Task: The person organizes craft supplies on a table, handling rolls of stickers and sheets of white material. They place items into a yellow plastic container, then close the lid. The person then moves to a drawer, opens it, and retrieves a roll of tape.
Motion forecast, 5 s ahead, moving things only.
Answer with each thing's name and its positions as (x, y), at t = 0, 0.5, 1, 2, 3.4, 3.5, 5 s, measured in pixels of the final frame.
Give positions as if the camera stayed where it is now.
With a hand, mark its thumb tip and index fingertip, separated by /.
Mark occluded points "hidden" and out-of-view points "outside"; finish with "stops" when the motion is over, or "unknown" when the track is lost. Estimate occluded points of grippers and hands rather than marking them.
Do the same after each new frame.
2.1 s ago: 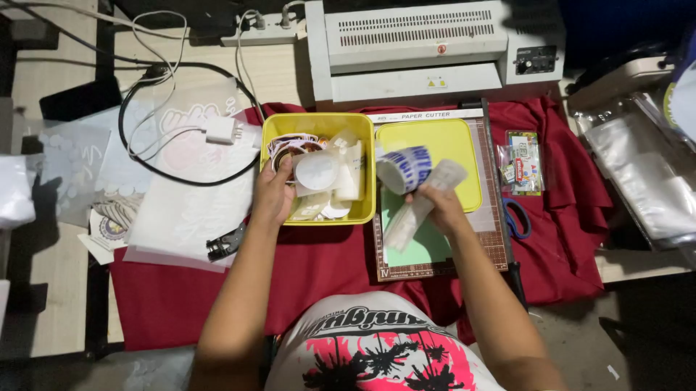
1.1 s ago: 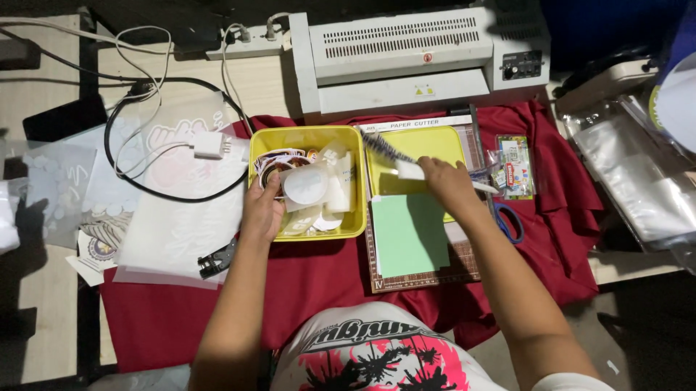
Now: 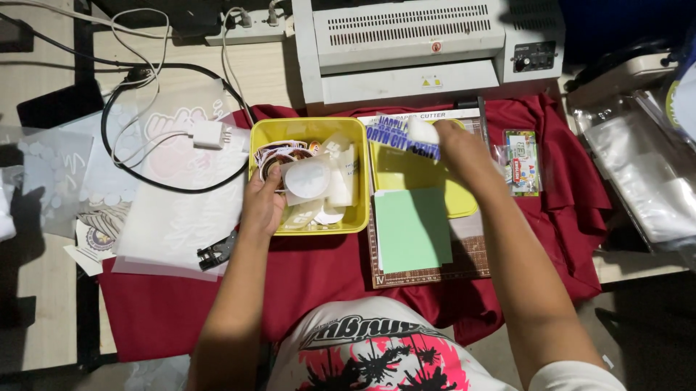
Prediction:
white roll of material: (433, 136) (444, 152) (482, 131) (446, 164) (445, 182) stops
bunch of printed stickers: (284, 165) (282, 165) (281, 164) (285, 163) (295, 173) (305, 175) (312, 179)
left hand: (276, 168)/(279, 156) (275, 168)/(278, 157) (274, 168)/(276, 157) (278, 166)/(280, 154) (293, 181)/(290, 166) (302, 184)/(303, 166) (300, 186)/(312, 171)
right hand: (448, 144)/(438, 132) (421, 142)/(426, 130) (468, 134)/(480, 140) (414, 162)/(441, 134) (311, 191)/(322, 151) (318, 188)/(328, 162) (368, 163)/(366, 160)

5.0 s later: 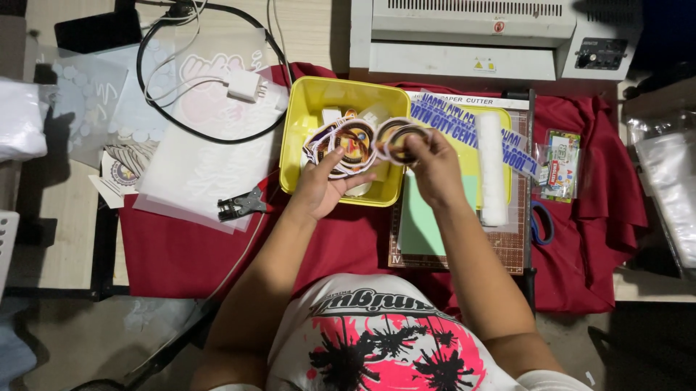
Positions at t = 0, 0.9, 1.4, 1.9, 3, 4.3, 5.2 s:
bunch of printed stickers: (352, 146) (357, 146) (353, 141) (354, 143) (353, 145) (356, 143) (368, 147)
left hand: (342, 150)/(354, 136) (352, 155)/(350, 130) (335, 142)/(341, 126) (352, 149)/(349, 128) (351, 146)/(347, 125) (350, 147)/(353, 131) (357, 153)/(353, 126)
right hand: (411, 138)/(410, 135) (410, 145)/(402, 137) (408, 144)/(404, 135) (391, 153)/(385, 141) (385, 156)/(381, 145) (416, 139)/(412, 135) (411, 143)/(409, 135)

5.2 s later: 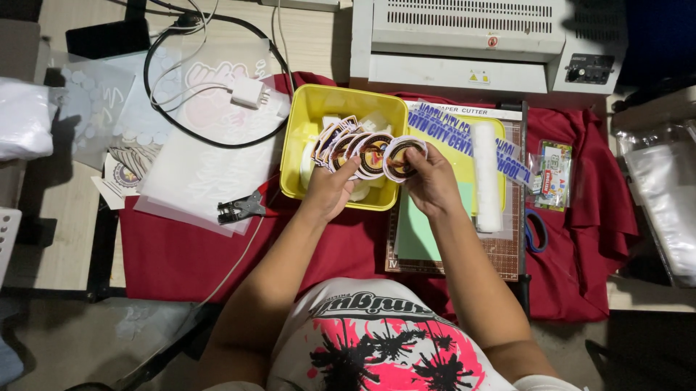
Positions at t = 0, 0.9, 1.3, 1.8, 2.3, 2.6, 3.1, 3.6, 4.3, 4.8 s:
right hand: (410, 150)/(408, 143) (413, 153)/(412, 143) (422, 149)/(418, 141) (413, 154)/(407, 147) (409, 156)/(406, 148) (396, 163)/(389, 150) (393, 160)/(393, 153) (383, 167)/(386, 150) (392, 162)/(389, 148) (385, 163)/(381, 152)

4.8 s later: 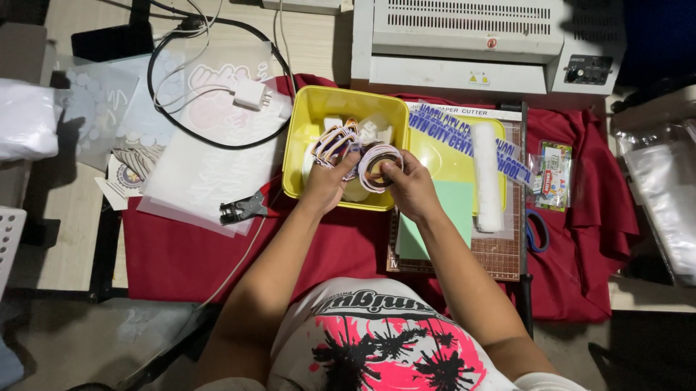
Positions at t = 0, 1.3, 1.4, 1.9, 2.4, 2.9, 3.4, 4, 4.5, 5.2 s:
left hand: (356, 156)/(351, 132) (346, 152)/(346, 134) (349, 153)/(347, 131) (334, 146)/(345, 141) (349, 152)/(345, 128) (339, 147)/(343, 133) (332, 142)/(347, 136) (355, 154)/(350, 130) (344, 147)/(346, 134) (335, 144)/(346, 137)

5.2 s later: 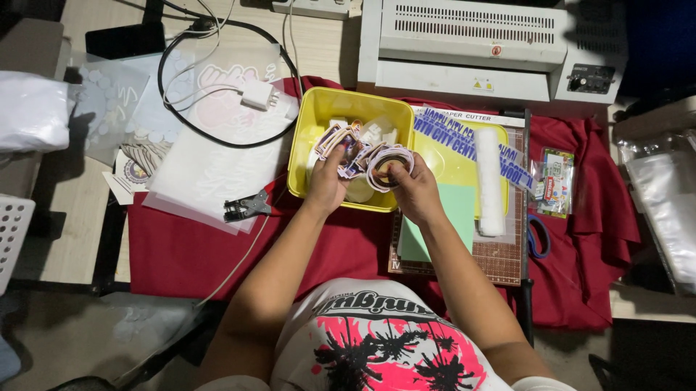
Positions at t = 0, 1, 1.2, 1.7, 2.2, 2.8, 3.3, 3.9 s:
left hand: (341, 148)/(351, 141) (353, 156)/(351, 137) (356, 157)/(351, 136) (351, 151)/(351, 132) stops
right hand: (395, 165)/(394, 154) (390, 169)/(391, 156) (395, 166)/(395, 152) (403, 163)/(401, 151) (387, 181)/(391, 171) (396, 173)/(402, 159) (393, 175)/(398, 162) (393, 176)/(401, 156)

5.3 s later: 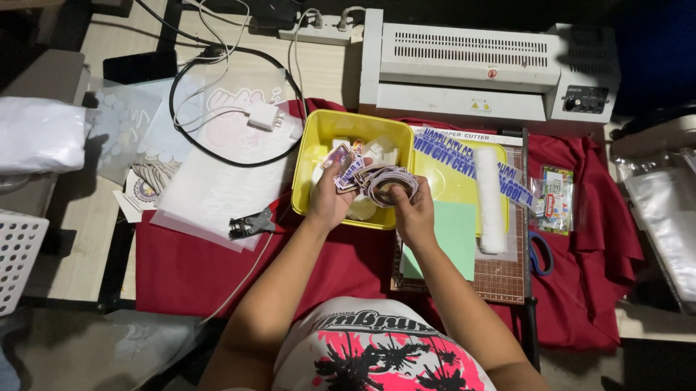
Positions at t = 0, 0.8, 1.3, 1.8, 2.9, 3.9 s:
bunch of printed stickers: (370, 177) (378, 180) (379, 178) (379, 167) (377, 172) (366, 174)
left hand: (337, 161)/(355, 148) (366, 174)/(366, 162) (346, 166)/(359, 160) (355, 166)/(366, 161) (360, 170)/(355, 154) (368, 176)/(358, 152)
right hand: (396, 188)/(400, 178) (405, 185)/(408, 174) (408, 180)/(411, 168) (401, 166)/(405, 150) (400, 171)/(401, 159) (379, 184)/(386, 159)

